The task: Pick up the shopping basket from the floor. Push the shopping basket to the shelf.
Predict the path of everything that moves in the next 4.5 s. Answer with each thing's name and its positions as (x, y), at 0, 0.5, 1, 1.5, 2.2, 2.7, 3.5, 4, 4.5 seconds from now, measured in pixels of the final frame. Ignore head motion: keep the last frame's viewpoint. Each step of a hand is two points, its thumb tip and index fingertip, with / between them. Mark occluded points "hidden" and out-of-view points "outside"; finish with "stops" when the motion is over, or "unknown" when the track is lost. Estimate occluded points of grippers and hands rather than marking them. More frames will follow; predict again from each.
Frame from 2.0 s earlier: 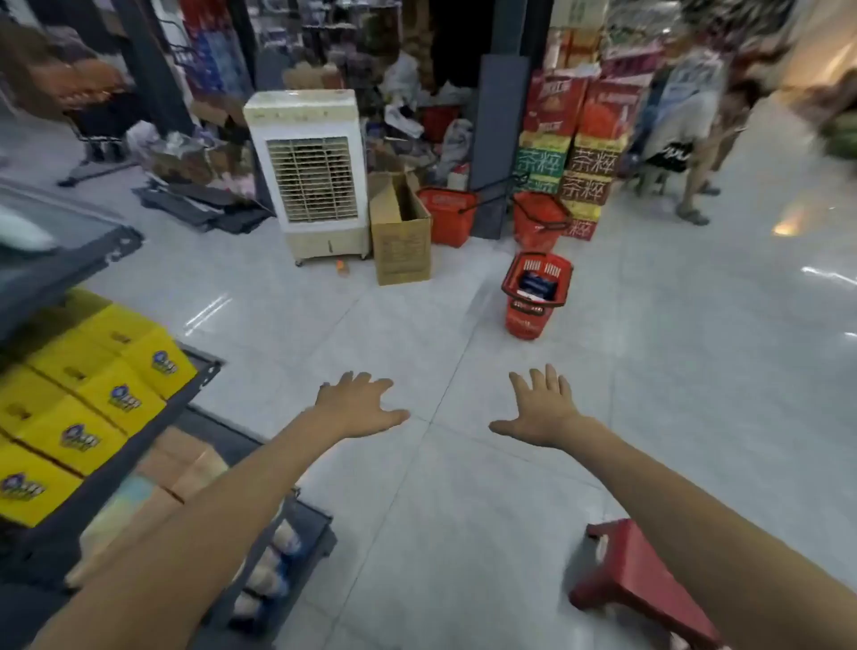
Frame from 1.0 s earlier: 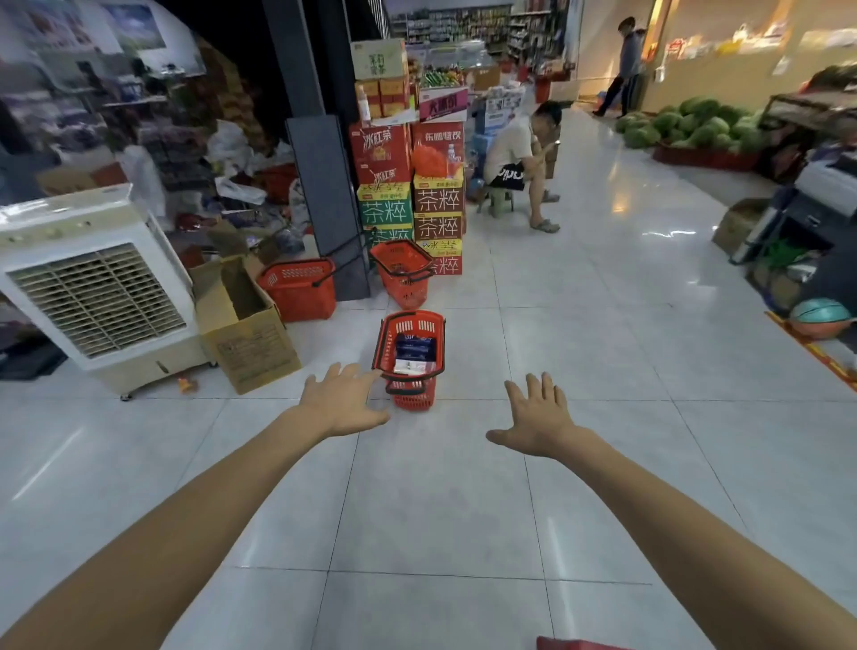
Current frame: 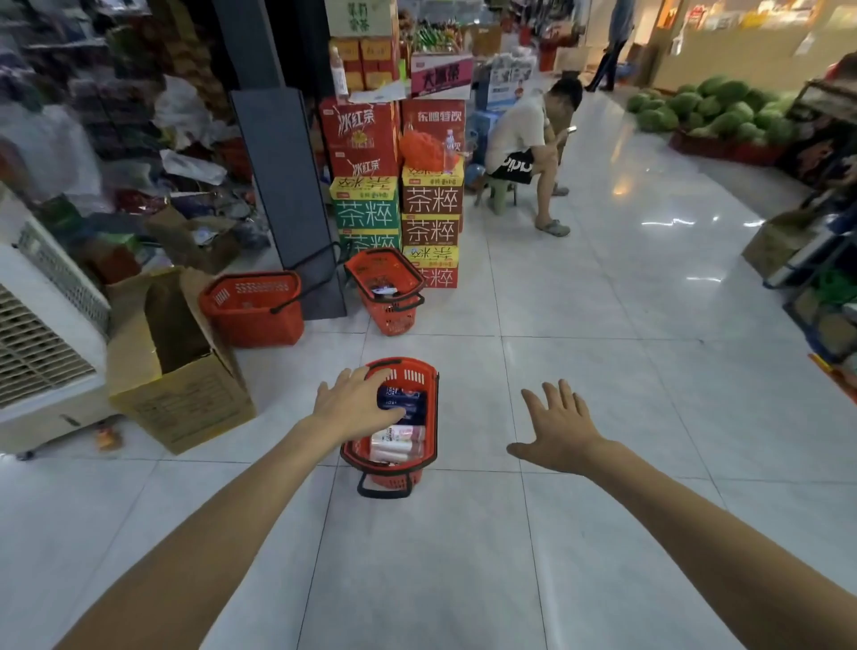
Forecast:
red shopping basket with shampoo bottles: (394, 423) (394, 423) (394, 423) (394, 423) (394, 423) (391, 416) (407, 425) (413, 419) (403, 459)
white Clear shampoo bottle with lime label: hidden hidden (393, 439) (393, 439) (393, 439) (393, 439) (398, 438) (406, 436) (409, 481)
white Clear shampoo bottle with lime label: hidden hidden hidden hidden (383, 413) (383, 413) (384, 422) (390, 416) (399, 461)
left hand: (406, 411)/(391, 370) (431, 323)/(406, 299) (379, 283)/(354, 273) (341, 292)/(313, 287) (373, 383)/(349, 398) (389, 451)/(368, 464) (397, 456)/(398, 471) (412, 466)/(422, 477) (438, 513)/(456, 516)
right hand: (506, 440)/(528, 384) (500, 327)/(506, 291) (439, 281)/(437, 255) (391, 264)/(377, 245) (393, 326)/(371, 323) (398, 373)/(376, 360) (400, 364)/(397, 362) (376, 351)/(370, 348) (336, 398)/(330, 395)

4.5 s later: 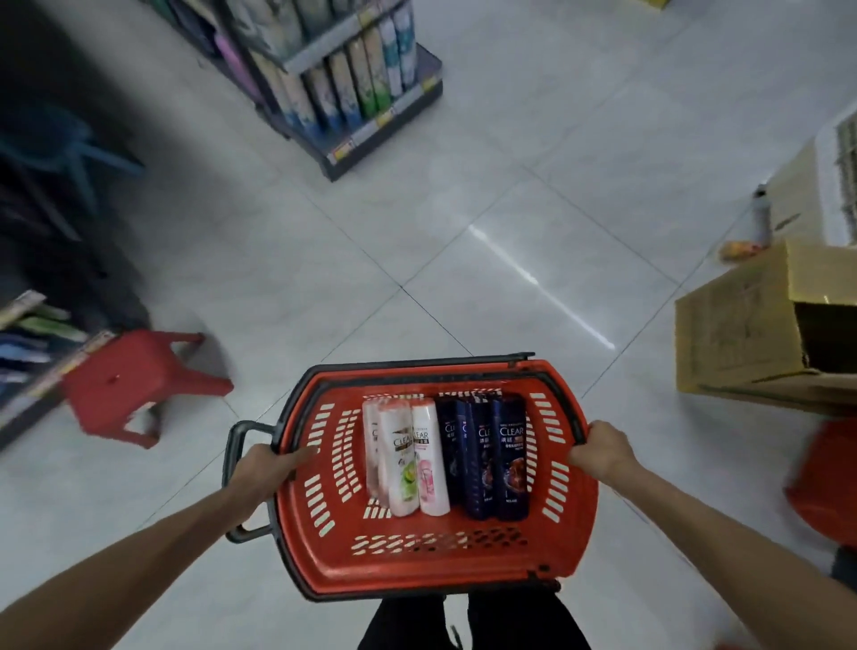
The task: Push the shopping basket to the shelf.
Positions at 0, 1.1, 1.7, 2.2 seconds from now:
red shopping basket with shampoo bottles: (435, 476) (258, 309) (153, 185) (71, 104)
white Clear shampoo bottle with lime label: (399, 458) (227, 323) (129, 205) (45, 127)
white Clear shampoo bottle with lime label: (374, 449) (140, 292) (27, 143) outside
left hand: (317, 451)/(300, 467) (109, 335)/(120, 369) outside/(17, 233) outside
right hand: (556, 450)/(569, 447) (305, 209)/(318, 204) (179, 83)/(189, 82) (95, 15)/(111, 19)

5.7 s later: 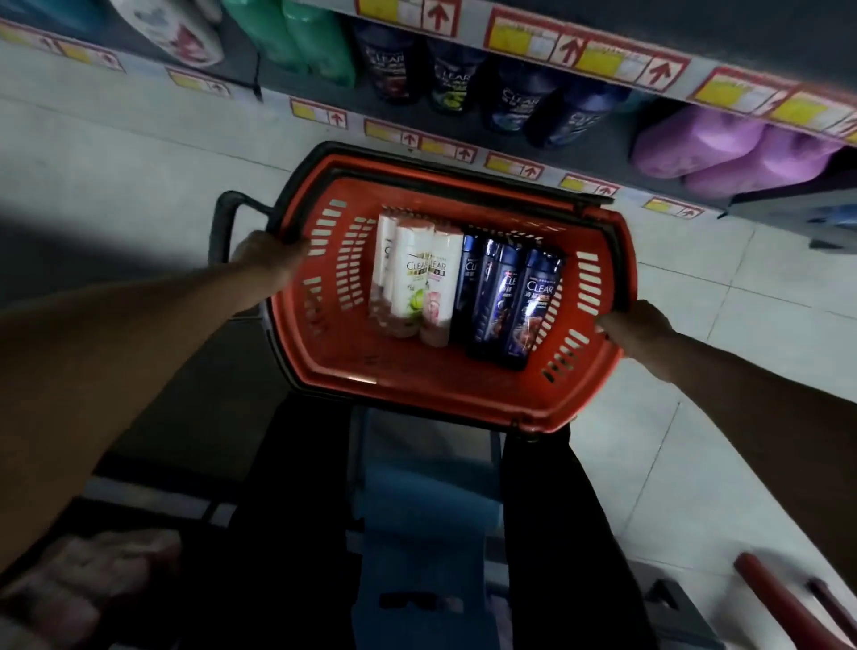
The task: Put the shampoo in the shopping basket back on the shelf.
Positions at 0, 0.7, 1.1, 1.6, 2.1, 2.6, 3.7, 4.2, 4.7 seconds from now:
red shopping basket with shampoo bottles: (451, 291) (498, 272) (504, 268) stops
white Clear shampoo bottle with lime label: (410, 277) (458, 257) stops
white Clear shampoo bottle with lime label: (383, 268) (430, 247) stops
right hand: (594, 326)/(600, 327) (643, 308)/(645, 302) (544, 371)/(554, 324) (520, 360)/(536, 305) (520, 313)/(534, 242) (538, 336)/(534, 282) (511, 353)/(541, 296) (500, 323)/(515, 293) (506, 328)/(520, 302)

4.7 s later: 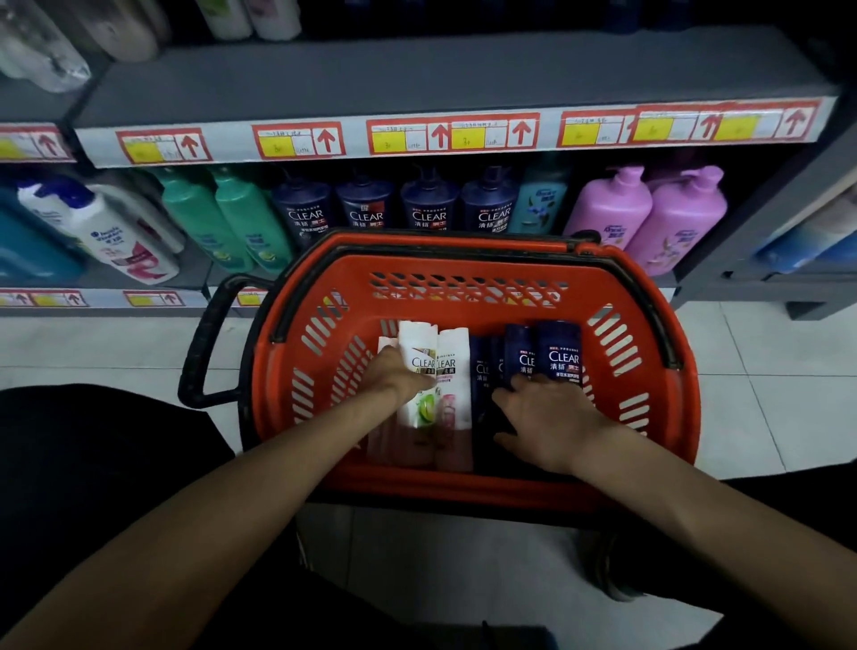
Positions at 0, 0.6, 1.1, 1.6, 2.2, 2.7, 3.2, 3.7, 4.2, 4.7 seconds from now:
white Clear shampoo bottle with lime label: (418, 386) (405, 351) (414, 240) (480, 237) (527, 197) (456, 128) (253, 96) (123, 72) (116, 8) outside
left hand: (437, 380)/(407, 372) (418, 342)/(408, 328) (457, 245)/(442, 251) (386, 163)/(426, 221) (411, 163)/(443, 196) (438, 173)/(439, 122) (288, 163)/(262, 107) (166, 140)/(162, 107) (151, 81)/(135, 32) (169, 7)/outside
right hand: (492, 433)/(499, 400) (471, 395)/(476, 355) (431, 327)/(461, 253) (458, 279)/(447, 237) (543, 218)/(495, 185) (434, 160)/(446, 140) (263, 121)/(292, 85) (125, 180)/(147, 115) (118, 93)/(145, 49) (175, 21)/(190, 0)

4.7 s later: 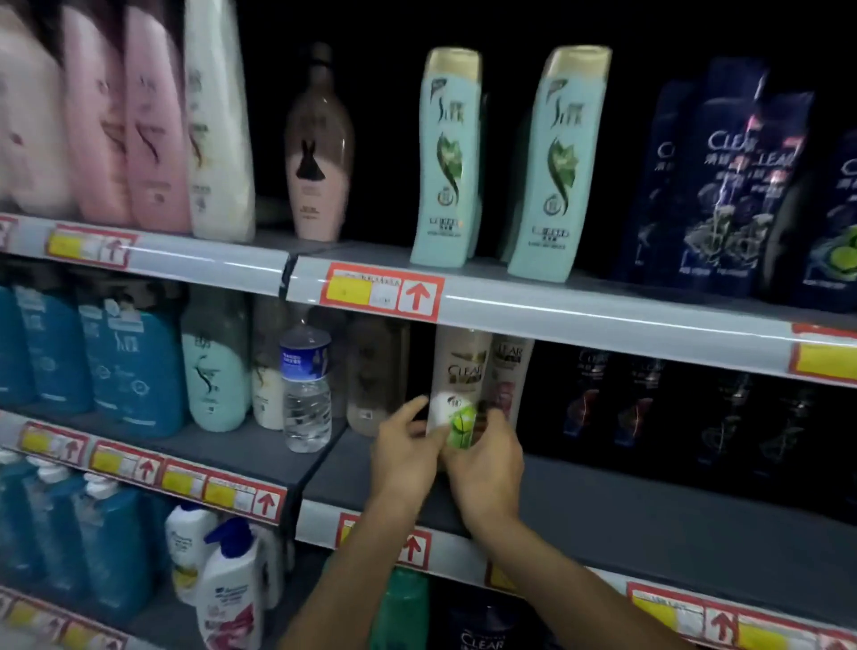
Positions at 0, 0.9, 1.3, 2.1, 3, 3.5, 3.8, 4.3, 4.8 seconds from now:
left hand: (445, 426)/(425, 395) (460, 466)/(427, 417) (586, 508)/(503, 405) outside outside outside outside outside outside
right hand: (445, 436)/(465, 426) (461, 467)/(497, 429) (559, 518)/(586, 416) outside outside outside outside outside outside

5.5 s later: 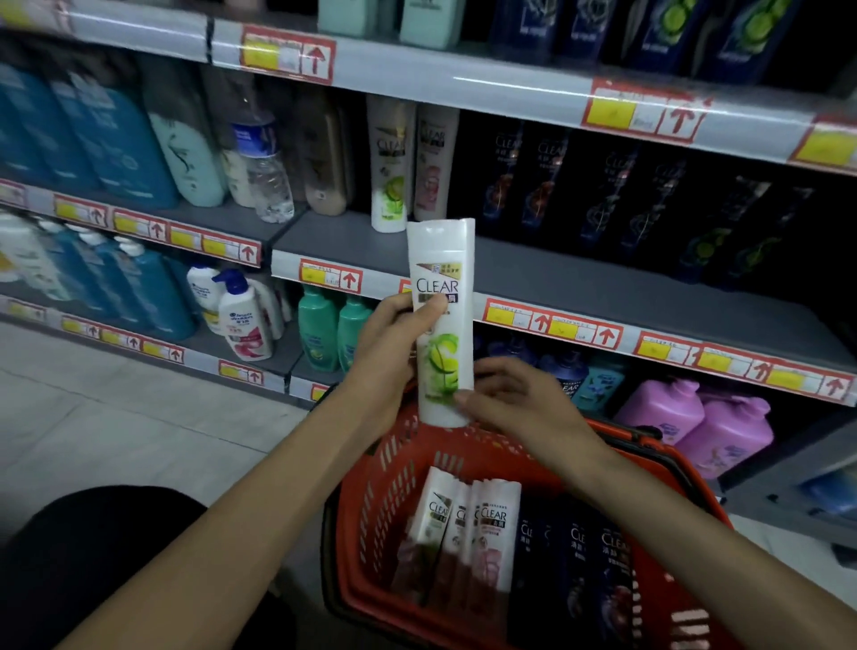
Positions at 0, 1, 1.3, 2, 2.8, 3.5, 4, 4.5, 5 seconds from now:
white Clear shampoo bottle with lime label: (443, 323) (381, 183) (367, 181) (384, 173) (371, 200) stops
white Clear shampoo bottle with lime label: (428, 532) (428, 532) (428, 532) (428, 532) (428, 532) (428, 532) (438, 535) (446, 523) (492, 478)
left hand: (444, 302)/(440, 309) (358, 237)/(350, 206) (347, 245)/(355, 195) (366, 249)/(366, 191) (470, 347)/(451, 249) (487, 532)/(472, 478) (453, 515)/(418, 478) (461, 515)/(432, 477) (496, 480)/(476, 436)
right hand: (455, 398)/(464, 373) (360, 247)/(380, 223) (353, 236)/(376, 210) (360, 237)/(392, 216) (491, 375)/(528, 264) (561, 630)/(537, 522) (588, 594)/(553, 530) (586, 579)/(551, 532) (535, 550)/(530, 471)

